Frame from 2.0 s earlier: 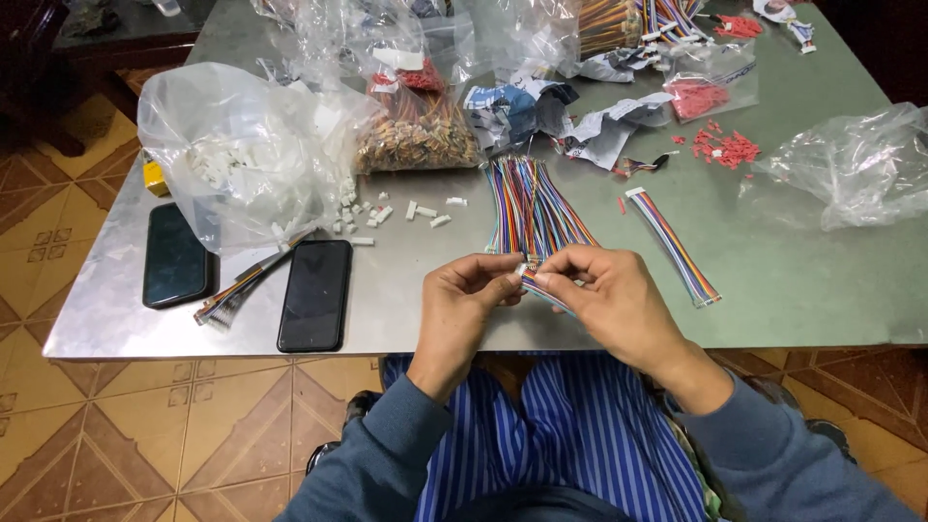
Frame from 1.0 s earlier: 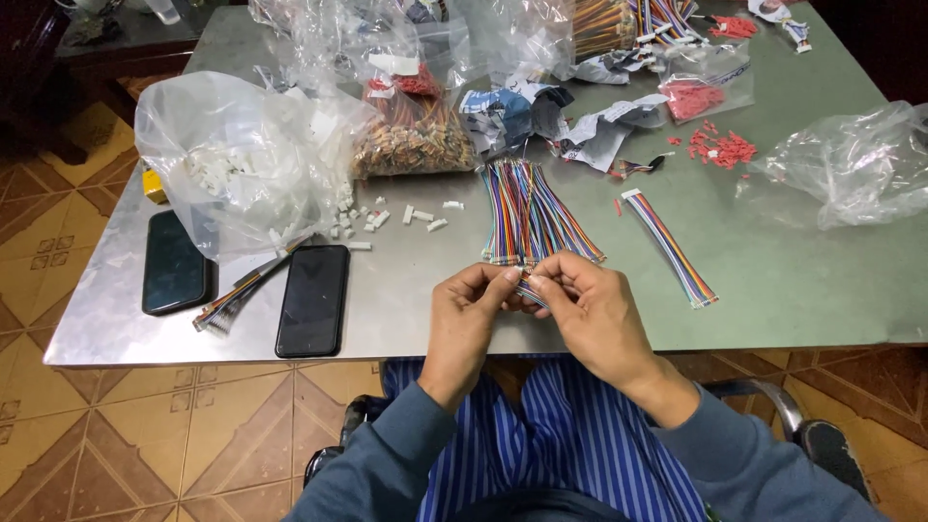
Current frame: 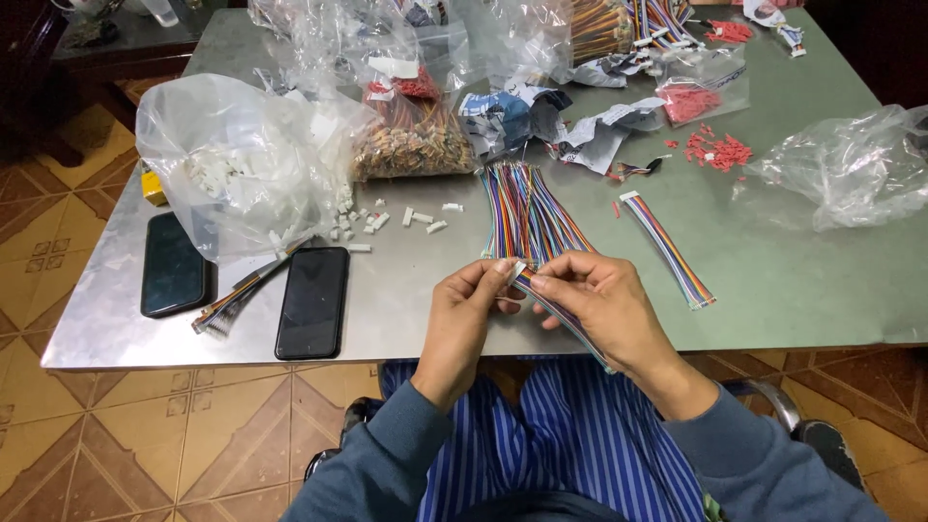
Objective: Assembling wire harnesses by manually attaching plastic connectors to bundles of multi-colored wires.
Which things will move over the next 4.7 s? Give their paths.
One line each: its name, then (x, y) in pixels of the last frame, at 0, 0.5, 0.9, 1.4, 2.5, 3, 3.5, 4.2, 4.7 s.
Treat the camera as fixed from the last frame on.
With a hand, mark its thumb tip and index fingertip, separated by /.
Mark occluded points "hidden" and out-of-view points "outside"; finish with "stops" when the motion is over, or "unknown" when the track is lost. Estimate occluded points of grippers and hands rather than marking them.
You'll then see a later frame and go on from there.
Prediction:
rainbow wire harness with white connector: (566, 319) (574, 333) (570, 340) (578, 345) (647, 277) (665, 270) stops
rainbow wire harness: hidden hidden hidden hidden hidden hidden (549, 233) (517, 227) (524, 224)
left hand: (509, 261)/(525, 268) (527, 285)/(525, 260) (526, 284)/(522, 262) (525, 281)/(524, 266) (469, 250)/(461, 234) (523, 279)/(510, 254) (569, 293)/(537, 260) (533, 291)/(523, 277) (531, 292)/(513, 255)
right hand: (533, 283)/(531, 282) (541, 288)/(534, 283) (532, 301)/(534, 259) (538, 297)/(539, 261) (627, 241)/(632, 232) (568, 240)/(584, 224) (540, 256)/(550, 218) (553, 243)/(536, 257) (530, 285)/(534, 286)

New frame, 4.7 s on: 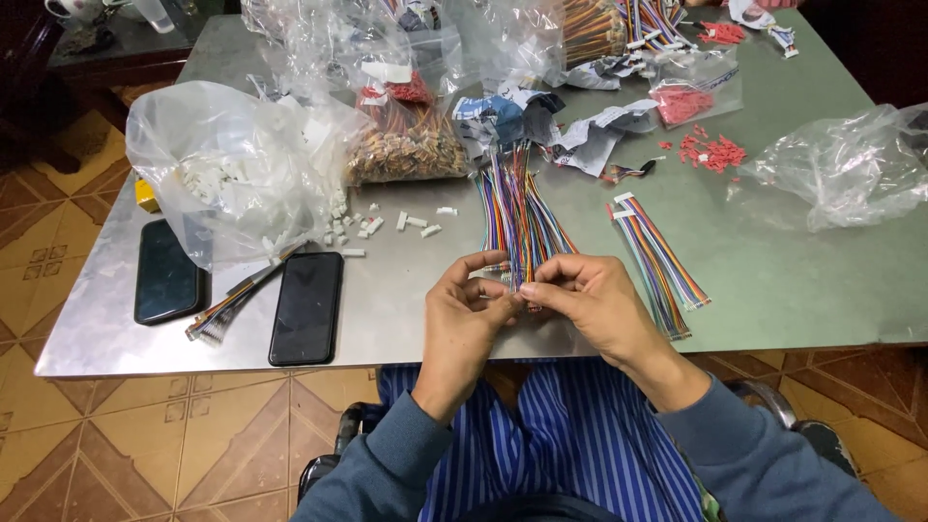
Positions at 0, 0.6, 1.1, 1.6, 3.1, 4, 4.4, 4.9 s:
rainbow wire harness: (516, 228) (543, 251) (548, 257) (570, 275) (543, 279) (547, 270) (548, 267) (544, 275)
white plastic connector: (431, 231) (431, 231) (431, 231) (431, 231) (431, 231) (470, 264) (498, 265) (509, 270)
left hand: (524, 296)/(505, 258) (537, 304)/(513, 244) (540, 323)/(520, 250) (553, 346)/(539, 266) (513, 265)/(511, 277) (468, 260)/(467, 252) (501, 269)/(506, 257) (505, 267)/(514, 252)
right hand: (522, 289)/(527, 290) (519, 298)/(526, 293) (529, 296)/(529, 296) (553, 254)/(559, 256) (515, 287)/(527, 296) (532, 282)/(548, 294) (536, 282)/(554, 297) (528, 287)/(530, 291)

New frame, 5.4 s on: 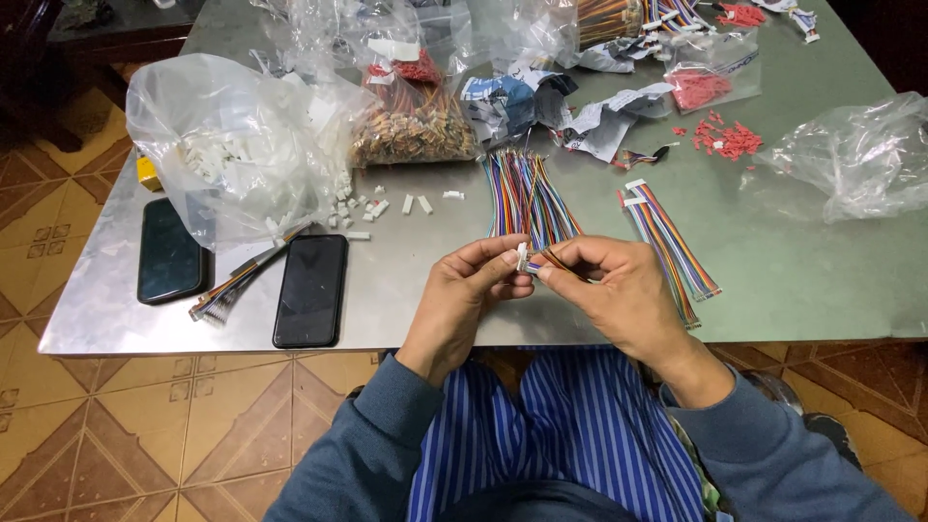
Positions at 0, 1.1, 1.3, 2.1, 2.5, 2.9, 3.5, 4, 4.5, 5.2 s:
rainbow wire harness: (557, 264) (566, 274) (562, 268) (559, 269) (560, 266) (555, 266) (553, 266) (558, 272) (577, 313) (535, 232)
white plastic connector: (521, 257) (524, 263) (528, 264) (525, 267) (523, 266) (524, 268) (524, 262) (529, 254) (535, 254) (516, 151)
left hand: (518, 255)/(526, 240) (517, 272)/(523, 247) (522, 272)/(527, 247) (519, 275)/(524, 252) (518, 275)/(523, 252) (520, 277)/(525, 253) (525, 270)/(526, 250) (529, 257)/(536, 268) (528, 254)/(533, 264) (553, 301)/(544, 311)
right hand: (540, 273)/(544, 279) (542, 273)/(550, 286) (548, 278)/(561, 293) (539, 277)/(537, 282) (544, 278)/(545, 284) (541, 285)/(542, 284) (542, 276)/(532, 283) (538, 271)/(529, 280) (537, 268)/(537, 278) (540, 288)/(549, 294)

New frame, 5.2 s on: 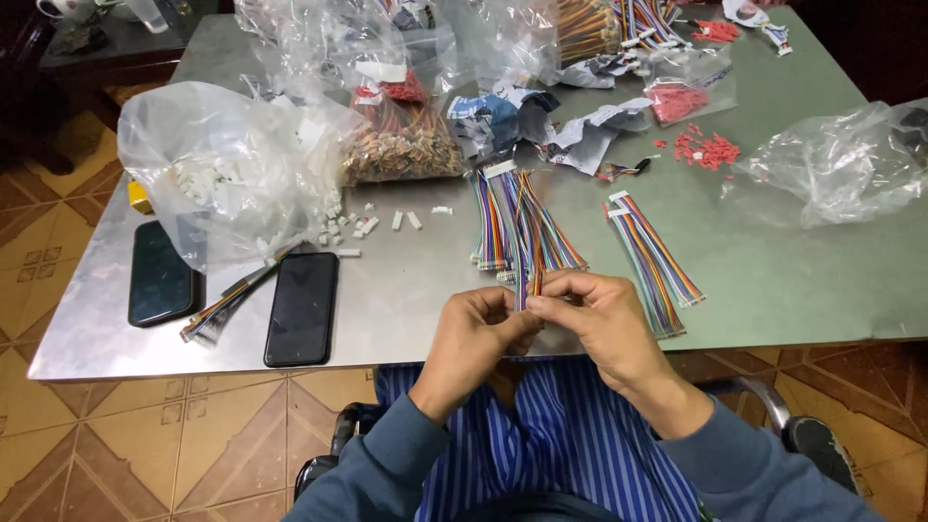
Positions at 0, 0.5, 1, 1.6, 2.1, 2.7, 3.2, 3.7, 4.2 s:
rainbow wire harness: (521, 246) (554, 264) (565, 312) (557, 354) (572, 338) (577, 328) (558, 321) (560, 322) (575, 328)
white plastic connector: (499, 170) (553, 186) (520, 236) (510, 276) (502, 308) (507, 297) (501, 279) (503, 280) (511, 284)
left hand: (541, 313)/(532, 324) (549, 342)/(540, 349) (561, 322)/(522, 267) (525, 284)/(521, 283) (518, 280)/(518, 286) (512, 286)/(513, 272) (498, 276)/(503, 262) (501, 277)/(506, 263) (508, 278)/(513, 265)
right hand: (527, 301)/(537, 307) (555, 263)/(560, 270) (540, 254)/(553, 264) (520, 308)/(531, 312) (524, 303)/(526, 302) (542, 279)/(538, 281) (525, 280)/(521, 285) (525, 281)/(523, 285) (539, 281)/(534, 291)

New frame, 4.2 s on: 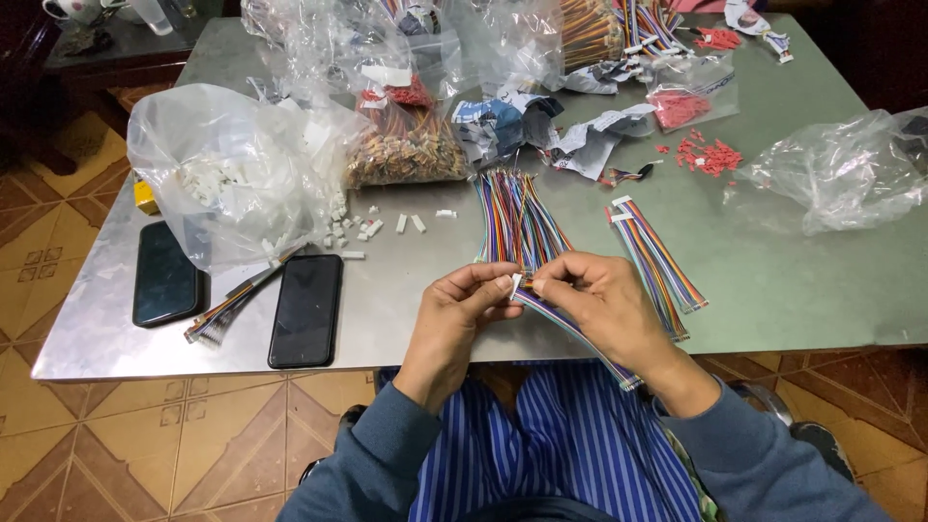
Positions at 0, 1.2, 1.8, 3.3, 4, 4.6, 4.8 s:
rainbow wire harness: (579, 331) (548, 302) (543, 302) (553, 320) (572, 349) (588, 334) (669, 272)
white plastic connector: (515, 286) (516, 282) (513, 279) (506, 273) (513, 276) (531, 263) (634, 203)
left hand: (512, 280)/(516, 267) (515, 288)/(516, 269) (510, 283)/(512, 265) (507, 269)/(513, 290) (512, 269)/(517, 293) (501, 263)/(509, 280) (458, 241)/(457, 232)
right hand: (543, 283)/(538, 293) (537, 284)/(531, 295) (535, 286)/(523, 290) (526, 301)/(519, 296) (528, 297)/(525, 305) (544, 294)/(545, 301) (654, 230)/(652, 237)

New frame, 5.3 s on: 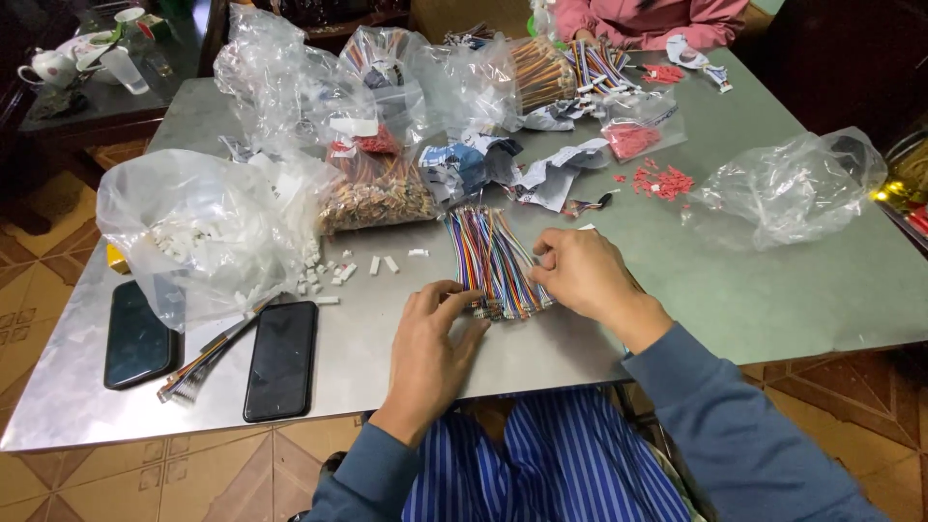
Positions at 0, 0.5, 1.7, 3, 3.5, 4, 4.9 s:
rainbow wire harness: hidden (532, 260) (535, 264) (533, 276) (556, 305) (530, 376) (539, 357)
left hand: (484, 322)/(479, 297) (507, 319)/(498, 297) (506, 329)/(500, 329) (513, 342)/(512, 347) (532, 362)/(531, 373) (506, 320)/(500, 319) (491, 301)/(486, 313)
right hand: (535, 274)/(538, 256) (540, 280)/(543, 248) (508, 274)/(524, 292) (500, 319)/(512, 325) (547, 264)/(559, 271) (486, 348)/(509, 354) (497, 329)/(508, 336)

